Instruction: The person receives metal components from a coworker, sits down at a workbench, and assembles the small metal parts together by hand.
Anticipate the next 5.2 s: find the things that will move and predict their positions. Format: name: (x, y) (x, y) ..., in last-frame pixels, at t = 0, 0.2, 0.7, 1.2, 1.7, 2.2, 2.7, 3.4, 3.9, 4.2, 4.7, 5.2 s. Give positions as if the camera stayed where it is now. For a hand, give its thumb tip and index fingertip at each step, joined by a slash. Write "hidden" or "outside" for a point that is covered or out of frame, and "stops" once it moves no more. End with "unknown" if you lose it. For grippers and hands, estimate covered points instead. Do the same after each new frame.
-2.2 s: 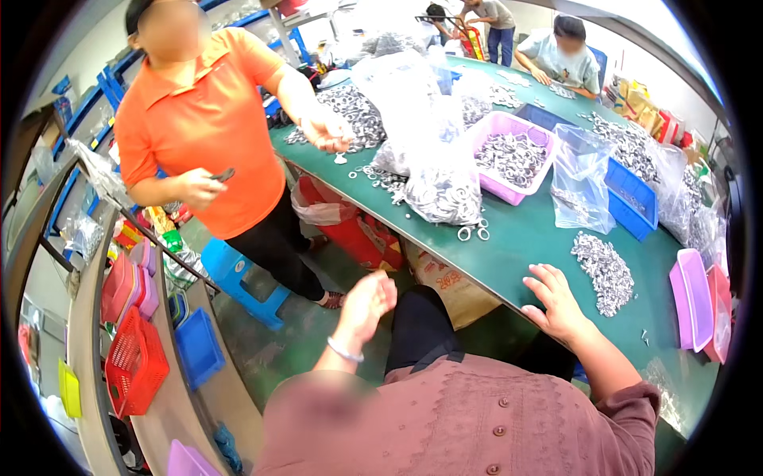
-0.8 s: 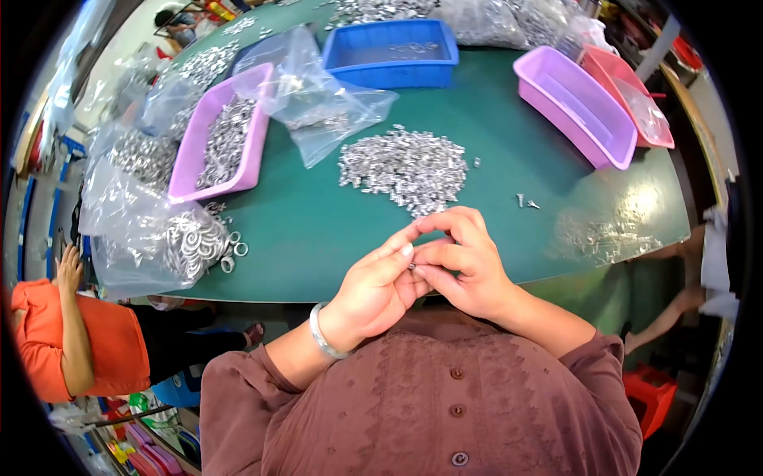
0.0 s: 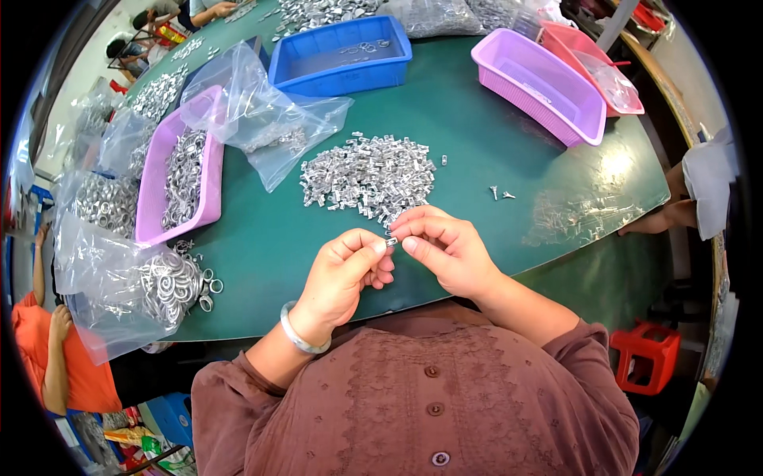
handful of small silver metal parts: (391, 242) (378, 246) (375, 254) (362, 267) (368, 244) (374, 223) (382, 232) (337, 244) (378, 234) (372, 235) (349, 235) (336, 268)
left hand: (380, 242)/(387, 251) (368, 247)/(373, 253) (367, 263)/(373, 249) (357, 272)/(362, 263) (352, 243)/(359, 236) (367, 226)/(372, 228) (371, 229)/(377, 233) (361, 230)/(362, 224) (367, 229)/(376, 237) (364, 235)/(368, 235) (343, 237)/(346, 234) (339, 243)/(347, 242)
right hand: (408, 242)/(398, 238) (391, 246)/(383, 244) (390, 257)/(387, 250) (426, 225)/(422, 216) (394, 220)/(395, 210) (392, 227)/(391, 219) (397, 233)/(389, 211) (396, 237)/(386, 203) (395, 236)/(386, 198) (396, 236)/(389, 201) (387, 245)/(381, 237) (375, 251)/(374, 245)

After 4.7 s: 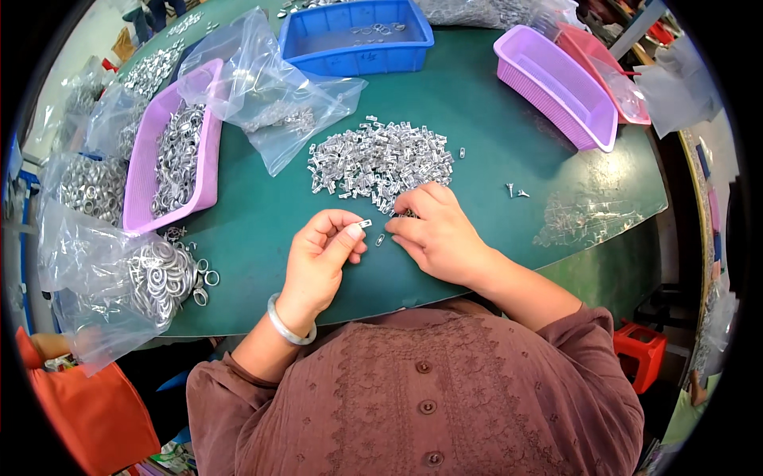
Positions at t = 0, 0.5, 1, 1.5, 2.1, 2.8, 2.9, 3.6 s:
handful of small silver metal parts: (364, 225) (347, 260) (378, 239) (375, 237) (377, 233) (380, 228) stops
left hand: (357, 228)/(360, 224) (351, 233)/(359, 232) (367, 232)/(372, 239) (363, 232)/(371, 232) (361, 233)/(368, 225) (368, 222)/(376, 229) (369, 223)/(376, 229) (374, 228)/(383, 221)
right hand: (402, 237)/(397, 229) (390, 243)/(389, 237) (412, 231)/(406, 219) (415, 218)/(411, 210) (405, 215)/(403, 211) (402, 230)/(397, 225) (401, 231)/(397, 226) (398, 236)/(398, 229)

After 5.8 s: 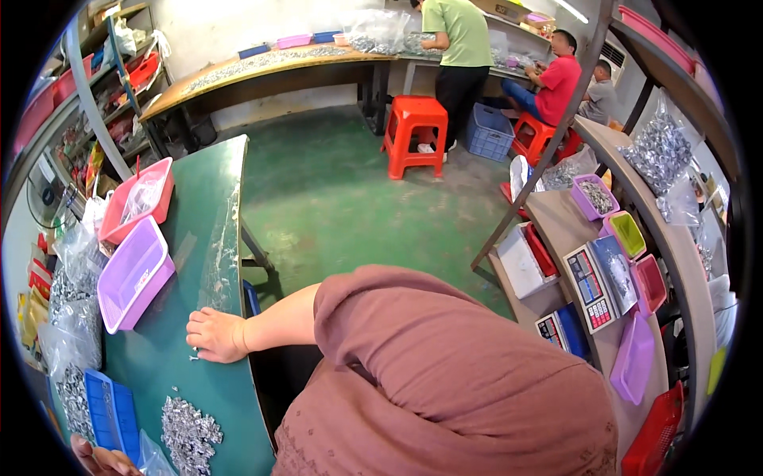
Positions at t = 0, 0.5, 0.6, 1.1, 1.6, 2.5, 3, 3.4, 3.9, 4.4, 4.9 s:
light blue plastic stool: hidden hidden hidden hidden hidden (303, 208) (273, 200) (286, 211) (280, 240) stops
dark blue plastic stool: (250, 297) (250, 297) (250, 297) (250, 297) hidden hidden hidden hidden hidden hidden (316, 369)
right hand: (205, 358)/(196, 344) (199, 338)/(190, 326) (206, 324)/(196, 312) (399, 344)/(402, 339) (412, 363)/(426, 359) (356, 257)/(358, 257) (316, 273)/(312, 274) (314, 288)/(307, 285) (316, 297)/(306, 289) (351, 364)/(354, 354) (362, 399)/(344, 399)

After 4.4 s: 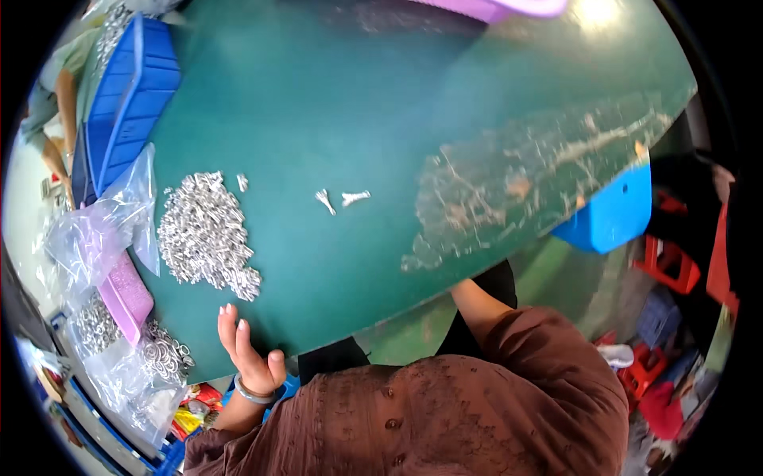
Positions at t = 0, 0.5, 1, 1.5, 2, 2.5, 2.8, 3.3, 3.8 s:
light blue plastic stool: (613, 213) (613, 213) (613, 213) (613, 213) (609, 192) (604, 184) (569, 188) (491, 223) (491, 223)
dark blue plastic stool: hidden (420, 313) (412, 318) (420, 296) (429, 282) (418, 308) (415, 307) (396, 295) hidden
left hand: (277, 351)/(240, 317) (271, 354)/(233, 323) (279, 357)/(246, 318) (320, 369)/(323, 364) (397, 263)/(400, 231) (373, 320)/(368, 289) (374, 324)/(361, 292) (375, 304)/(362, 282) (371, 271)/(362, 252)
right hand: (433, 252)/(445, 242) (396, 292)/(389, 270) (385, 285)/(380, 273) (539, 217)/(554, 195) (576, 208)/(615, 189) (605, 200)/(631, 200) (550, 214)/(586, 211) (455, 271)/(457, 257) (412, 204)/(410, 153)

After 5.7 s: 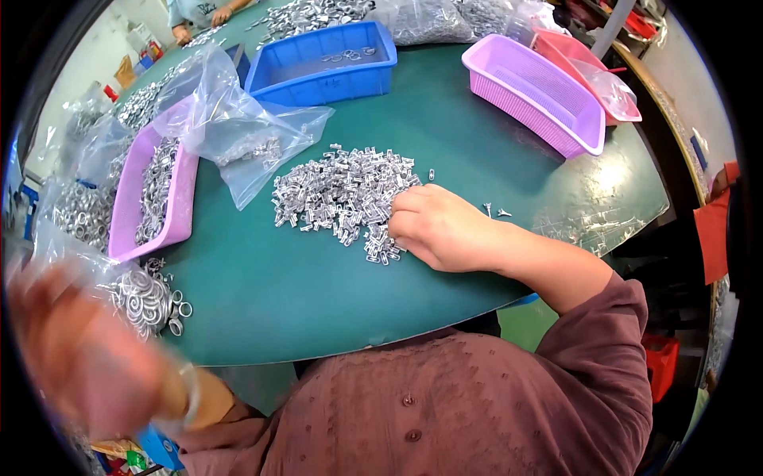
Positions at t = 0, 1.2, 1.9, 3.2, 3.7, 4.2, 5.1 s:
handful of small silver metal parts: hidden (376, 232) (375, 218) (375, 223) (375, 222) (355, 247) (349, 247)
right hand: (406, 239)/(402, 234) (391, 238)/(391, 229) (396, 221)/(392, 214) (385, 224)/(385, 223) (397, 219)/(383, 213) (394, 219)/(386, 215) (391, 228)/(385, 222)

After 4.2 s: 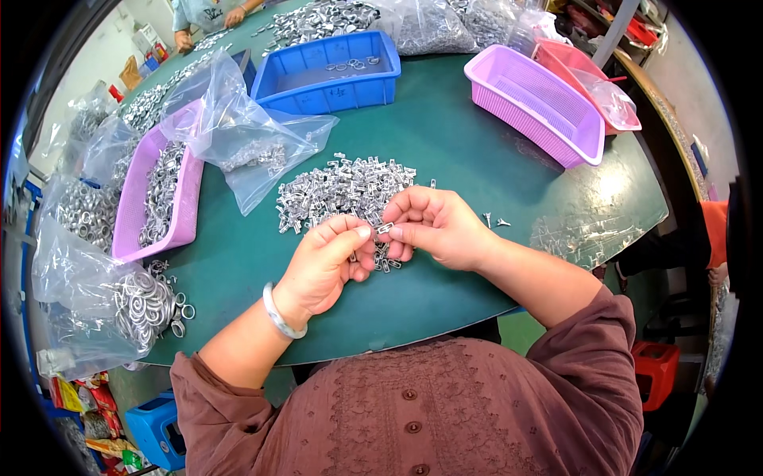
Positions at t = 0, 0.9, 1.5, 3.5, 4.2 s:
handful of small silver metal parts: (355, 255) (349, 255) (344, 246) (375, 235) (376, 231)
left hand: (360, 228)/(370, 229) (356, 221)/(368, 233) (352, 222)/(356, 218) (366, 228)/(374, 241) (365, 230)/(370, 233)
right hand: (394, 228)/(386, 224) (391, 237)/(385, 230) (400, 246)/(395, 234) (395, 239)/(390, 232) (400, 230)/(396, 225)

